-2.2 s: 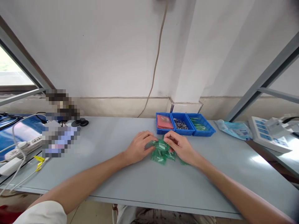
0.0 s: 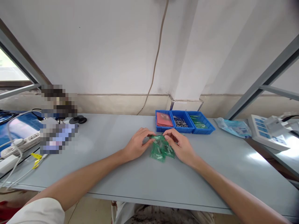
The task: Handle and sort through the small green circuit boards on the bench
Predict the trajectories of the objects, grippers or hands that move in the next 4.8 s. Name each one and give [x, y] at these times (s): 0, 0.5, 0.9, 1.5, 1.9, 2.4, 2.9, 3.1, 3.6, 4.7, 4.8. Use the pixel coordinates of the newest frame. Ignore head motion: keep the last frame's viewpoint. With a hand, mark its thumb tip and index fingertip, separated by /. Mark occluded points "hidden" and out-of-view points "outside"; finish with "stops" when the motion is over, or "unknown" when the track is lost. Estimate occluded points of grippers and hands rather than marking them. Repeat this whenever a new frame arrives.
left hand: [153, 139]/[156, 137] [154, 138]/[151, 144] [154, 140]/[154, 144] [153, 138]/[157, 135] [153, 140]/[158, 136] [152, 137]/[153, 137] [152, 136]/[152, 140] [152, 136]/[151, 139] [150, 137]/[156, 132] [156, 141]/[153, 147] [156, 142]/[154, 146]

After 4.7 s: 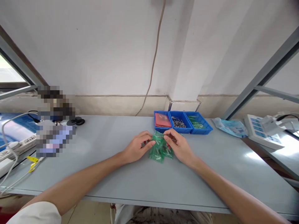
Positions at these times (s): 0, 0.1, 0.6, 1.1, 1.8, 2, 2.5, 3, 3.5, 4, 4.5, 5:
left hand: [154, 142]/[151, 147] [154, 143]/[153, 147] [154, 144]/[159, 141] [153, 142]/[156, 137] [153, 140]/[153, 142] [153, 139]/[151, 144] [151, 141]/[155, 136] [152, 139]/[155, 138] [151, 137]/[152, 139] [150, 140]/[155, 134] [151, 137]/[150, 140] [152, 140]/[154, 133]

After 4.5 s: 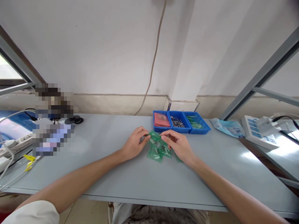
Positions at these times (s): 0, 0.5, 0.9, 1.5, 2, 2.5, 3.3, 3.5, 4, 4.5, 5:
left hand: [150, 136]/[150, 140] [151, 139]/[153, 133] [150, 139]/[155, 134] [151, 138]/[150, 142] [152, 139]/[154, 139] [149, 138]/[157, 132] [150, 140]/[160, 137] [150, 141]/[160, 137] [150, 142]/[156, 139] [150, 142]/[155, 140] [152, 141]/[154, 140]
right hand: [162, 136]/[161, 137] [164, 134]/[164, 139] [164, 134]/[164, 139] [163, 136]/[164, 134] [163, 137]/[161, 138] [164, 135]/[163, 138] [164, 135]/[165, 140] [164, 135]/[165, 140] [164, 135]/[165, 141] stops

